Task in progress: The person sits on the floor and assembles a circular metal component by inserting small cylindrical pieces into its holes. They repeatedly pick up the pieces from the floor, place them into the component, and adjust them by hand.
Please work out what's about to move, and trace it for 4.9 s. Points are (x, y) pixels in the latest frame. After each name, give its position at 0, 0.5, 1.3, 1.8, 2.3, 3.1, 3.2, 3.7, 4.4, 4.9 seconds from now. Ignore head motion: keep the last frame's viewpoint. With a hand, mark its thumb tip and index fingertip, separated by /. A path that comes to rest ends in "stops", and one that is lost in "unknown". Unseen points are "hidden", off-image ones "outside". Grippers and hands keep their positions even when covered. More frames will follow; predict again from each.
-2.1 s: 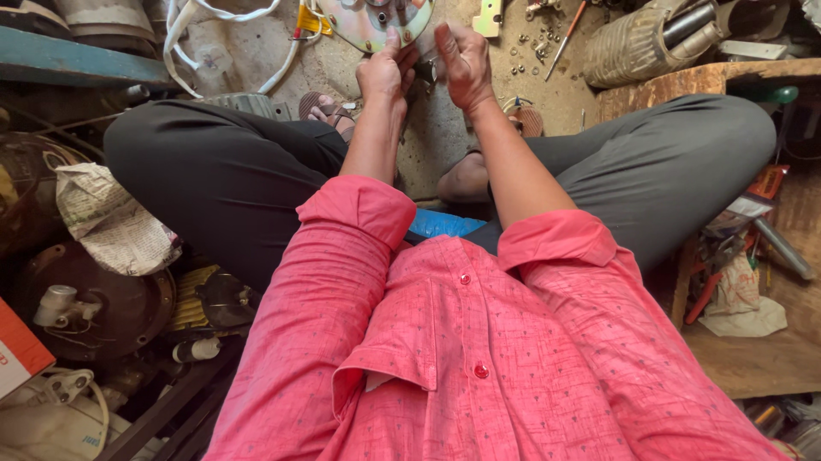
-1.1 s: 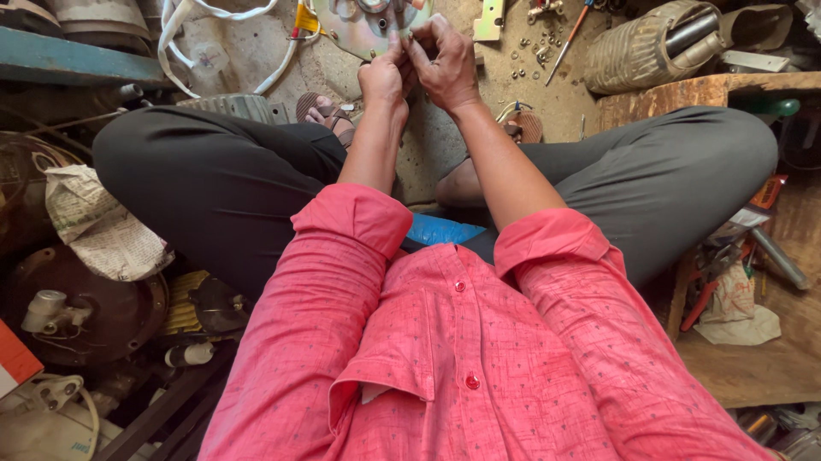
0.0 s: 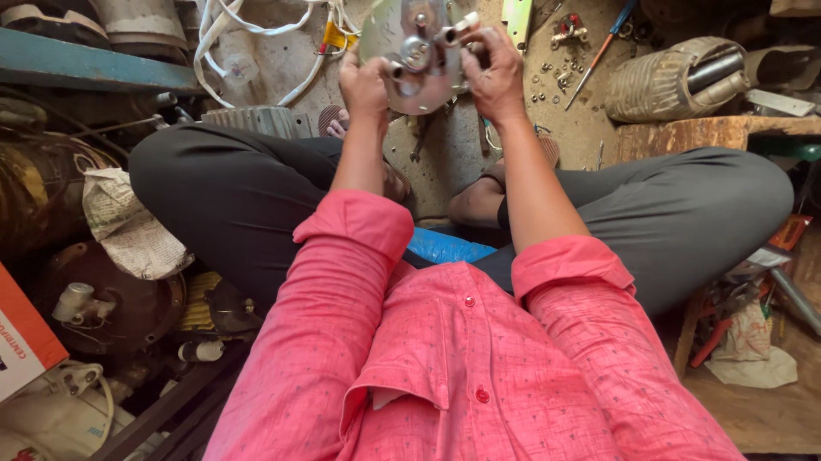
round metal flange plate with pipe stubs: (414, 55) (411, 27) (382, 7) (384, 19) (409, 17) (407, 26) (408, 26) (415, 14) (427, 18) (420, 16)
left hand: (387, 50)/(363, 21) (389, 34)/(380, 46) outside/(372, 5) (399, 1)/(385, 11) (424, 31)/(440, 45) (420, 40)/(443, 60) (420, 38)/(443, 60) (426, 47)/(440, 67) (437, 53)/(449, 72) (432, 52)/(446, 71)
right hand: (456, 34)/(457, 36) outside unknown

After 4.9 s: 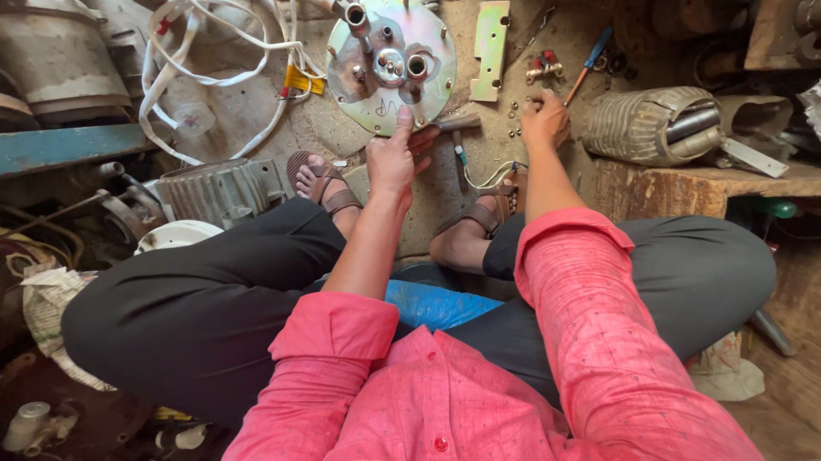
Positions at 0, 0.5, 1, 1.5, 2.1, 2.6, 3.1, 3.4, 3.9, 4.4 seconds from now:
round metal flange plate with pipe stubs: (391, 68) (390, 61) (388, 65) (389, 68) (397, 66) (410, 69) (401, 88) (399, 99) (405, 91) (410, 96)
left hand: (406, 107)/(423, 121) (409, 92)/(426, 108) (407, 86)/(431, 108) (409, 88)/(427, 112) (410, 99)/(428, 116) (429, 102)/(440, 112) (421, 94)/(438, 111) (419, 100)/(440, 111) (422, 96)/(435, 113) (426, 101)/(442, 116)
right hand: (523, 94)/(530, 86) (516, 46)/(521, 37) (424, 113)/(422, 97) (427, 125)/(424, 101) (500, 91)/(511, 88) (546, 43)/(540, 37) (440, 125)/(432, 122) (432, 131)/(428, 128) (430, 133)/(429, 123) (425, 131)/(436, 120)

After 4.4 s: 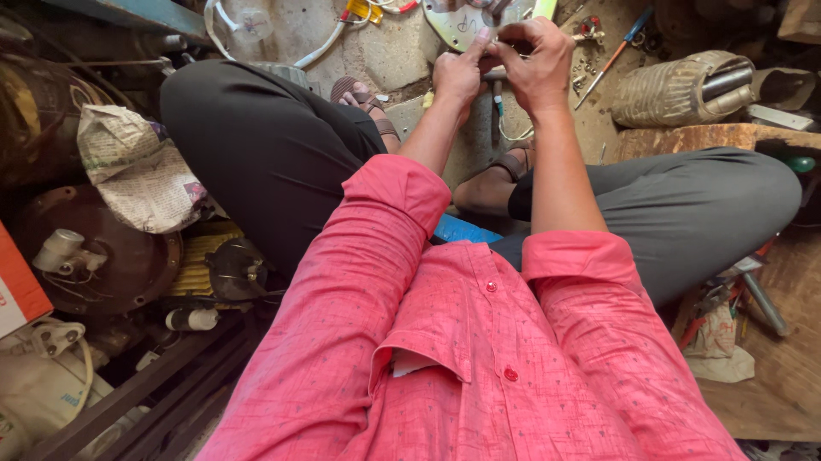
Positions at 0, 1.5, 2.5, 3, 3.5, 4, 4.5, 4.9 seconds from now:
round metal flange plate with pipe stubs: (476, 9) (474, 30) (465, 31) (464, 27) outside stops
small metal nut: (494, 40) (496, 40) (491, 39) (487, 34) (485, 37) (482, 40) stops
left hand: (492, 12)/(499, 38) (491, 8)/(497, 32) (487, 6)/(498, 28) (484, 3)/(493, 25) (474, 8)/(485, 29) (475, 19)/(483, 39) (467, 16)/(478, 42) (469, 14)/(477, 39)
right hand: (488, 37)/(501, 27) (536, 16)/(500, 49) (536, 18)/(494, 40) (534, 13)/(500, 52) (496, 27)/(490, 36) (471, 31)/(481, 30) (465, 36)/(476, 35) (465, 37)/(472, 30)

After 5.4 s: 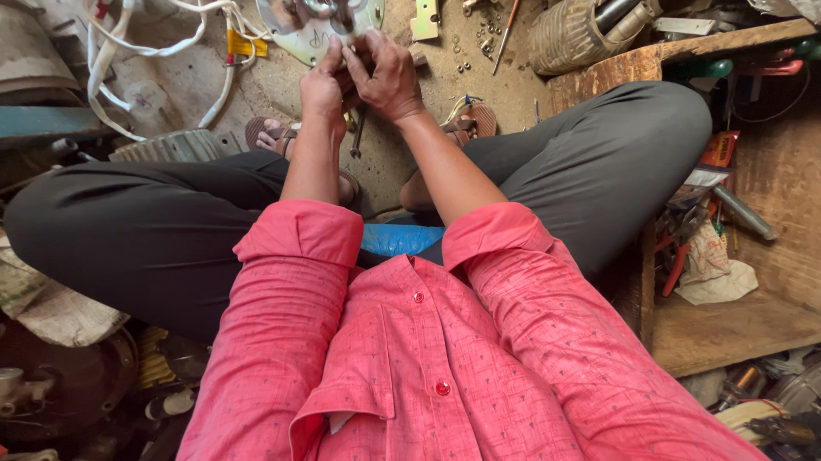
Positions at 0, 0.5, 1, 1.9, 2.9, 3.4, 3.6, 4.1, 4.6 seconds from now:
round metal flange plate with pipe stubs: (321, 14) (322, 15) (315, 8) outside outside (310, 2) (315, 4) outside outside
left hand: (335, 20)/(363, 38) (330, 15)/(361, 36) (312, 16)/(323, 32) (308, 7)/(313, 21) (307, 16)/(312, 30) (304, 25)/(311, 41) (307, 24)/(313, 41) (316, 17)/(319, 32) (309, 22)/(315, 39)
right hand: (335, 36)/(345, 35) (339, 41)/(347, 36) (458, 35)/(462, 39) outside outside (475, 11)/(486, 6) (478, 26)/(482, 25) (466, 31)/(485, 15) (471, 23)/(477, 15)

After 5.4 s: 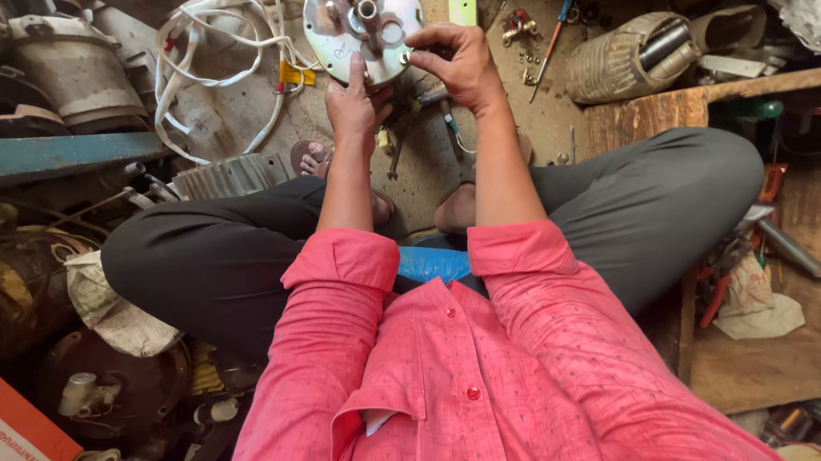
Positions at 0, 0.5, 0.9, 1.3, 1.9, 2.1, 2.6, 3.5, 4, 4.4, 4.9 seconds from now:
round metal flange plate with pipe stubs: (364, 26) (361, 32) (364, 31) (371, 26) (371, 30) (374, 30) (378, 28) (379, 23) (380, 17) (374, 18) (371, 18)
left hand: (356, 46)/(360, 55) (356, 48)/(361, 64) (359, 51)/(362, 63) (365, 51)/(367, 64) (300, 81)/(288, 80) (316, 82)/(320, 79) (379, 57)/(404, 79) (385, 54)/(403, 72) (388, 48)/(405, 67) (383, 46)/(400, 68) (380, 48)/(400, 64)
right hand: (409, 58)/(407, 41) (405, 66)/(410, 41) (500, 69)/(517, 76) (500, 44)/(509, 49) (387, 65)/(385, 53) (384, 64)/(383, 49) (382, 71)/(381, 57) (393, 76)/(390, 59) (392, 75)/(398, 66) (390, 70)/(393, 64) (397, 61)/(404, 57)

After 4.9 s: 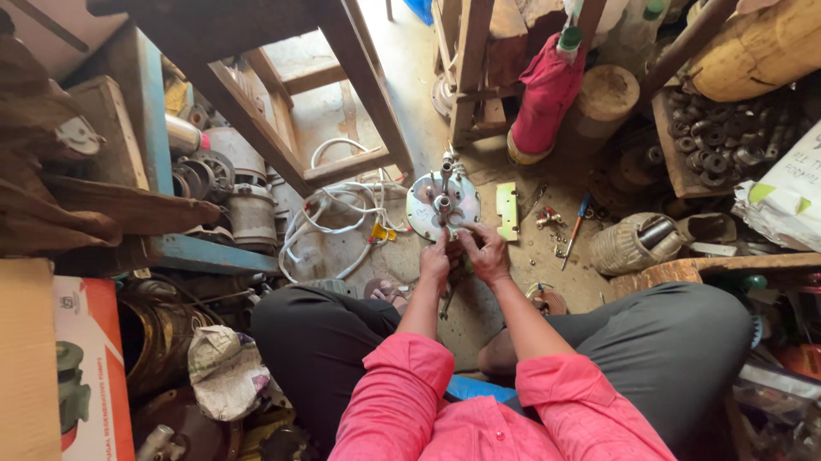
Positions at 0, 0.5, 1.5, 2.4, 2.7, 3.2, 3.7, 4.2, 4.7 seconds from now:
round metal flange plate with pipe stubs: (443, 206) (438, 207) (441, 208) (441, 213) (433, 222) (437, 218) (435, 216) (430, 224) (439, 237)
left hand: (446, 223)/(459, 236) (443, 221)/(460, 236) (443, 223)/(458, 236) (373, 240)/(392, 234) (457, 215)/(408, 193) (462, 203)/(431, 193) (449, 201)/(435, 204) (406, 190)/(407, 179) (401, 236)/(420, 242)
right hand: (459, 231)/(464, 230) (460, 229)/(456, 234) (448, 235)/(455, 230) (470, 234)/(467, 224) (467, 231)/(462, 223) (433, 247)/(440, 224) (430, 246)/(437, 230) (442, 237)/(465, 219) (456, 202)/(452, 198)

